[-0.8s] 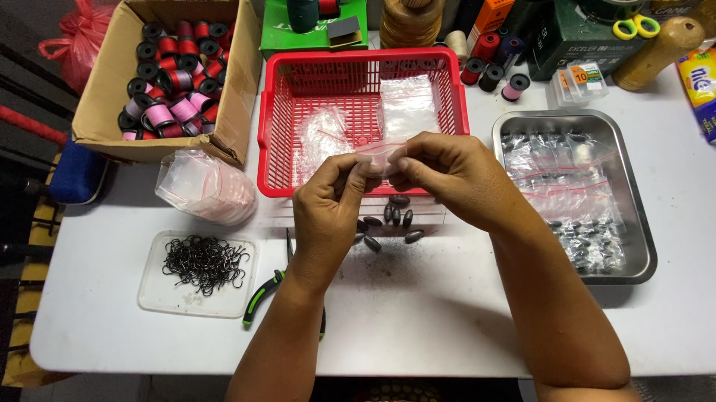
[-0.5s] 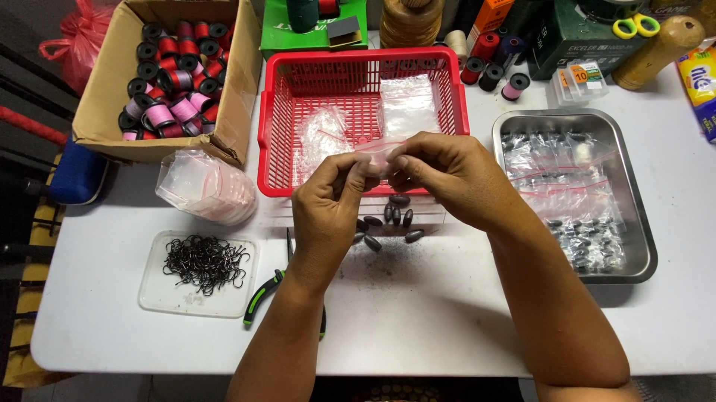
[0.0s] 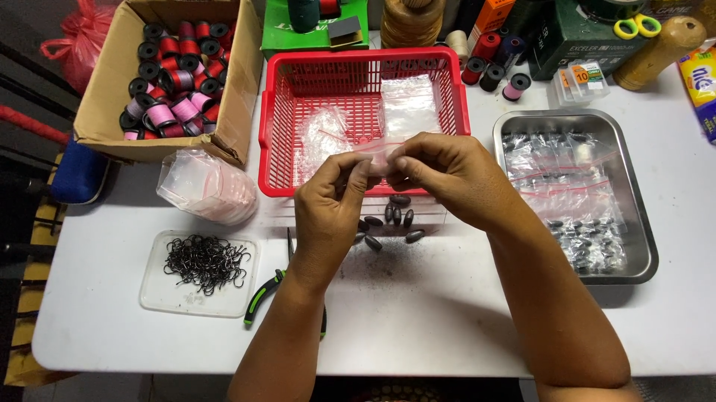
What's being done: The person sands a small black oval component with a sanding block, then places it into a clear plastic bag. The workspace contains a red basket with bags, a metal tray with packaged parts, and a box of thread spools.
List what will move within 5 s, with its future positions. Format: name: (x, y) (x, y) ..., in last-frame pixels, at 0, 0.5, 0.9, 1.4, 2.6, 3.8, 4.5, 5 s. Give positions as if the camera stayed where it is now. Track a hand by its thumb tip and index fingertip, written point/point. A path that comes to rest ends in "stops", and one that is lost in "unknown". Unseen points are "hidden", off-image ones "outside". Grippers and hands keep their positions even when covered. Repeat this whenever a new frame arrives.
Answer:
small clear zip bag with a black oval weight: (378, 160) (380, 166) (382, 167) (383, 172) (384, 177) (383, 179) (381, 180) (387, 175)
left hand: (369, 157)/(378, 156) (369, 156)/(380, 155) (370, 161)/(378, 159) (377, 163)/(386, 157) (381, 168)/(386, 164) (379, 169)/(382, 169) stops
right hand: (398, 162)/(386, 159) (392, 164)/(382, 161) (395, 164)/(386, 160) (390, 169)/(381, 165) (387, 176)/(384, 167) (380, 172)/(379, 165) (377, 176)/(374, 171) (398, 167)/(393, 161)

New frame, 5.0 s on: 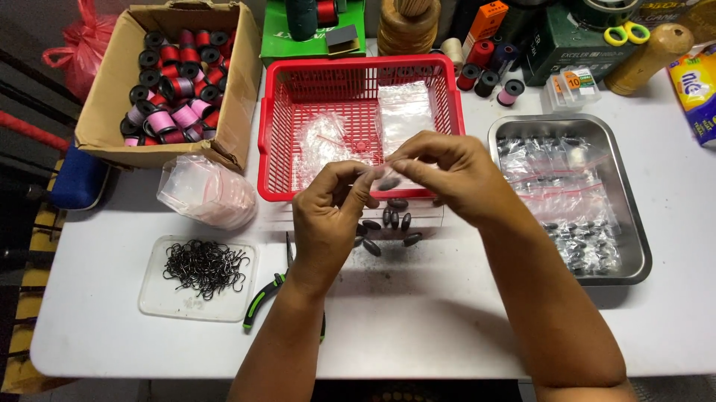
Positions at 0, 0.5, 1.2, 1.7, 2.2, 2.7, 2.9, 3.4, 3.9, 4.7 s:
small clear zip bag with a black oval weight: (384, 179) (385, 181) (382, 180) (385, 177) (372, 171) (371, 173) (375, 168) (386, 166) (397, 165) (411, 182)
left hand: (376, 173)/(377, 172) (381, 175)/(378, 173) (373, 171)/(372, 172) (375, 172)/(380, 175) (364, 161)/(366, 163) (366, 163)/(370, 164) (357, 161)/(370, 158) (412, 191)/(401, 159) (409, 184)/(408, 176) (417, 199)/(417, 194)
right hand: (395, 171)/(390, 165) (387, 172)/(380, 166) (379, 177)/(372, 169) (395, 173)/(387, 171) (378, 168)/(371, 164) (367, 170)/(366, 162) (381, 160)/(374, 154) (399, 156)/(393, 150) (412, 152)/(404, 144) (418, 175)/(418, 176)

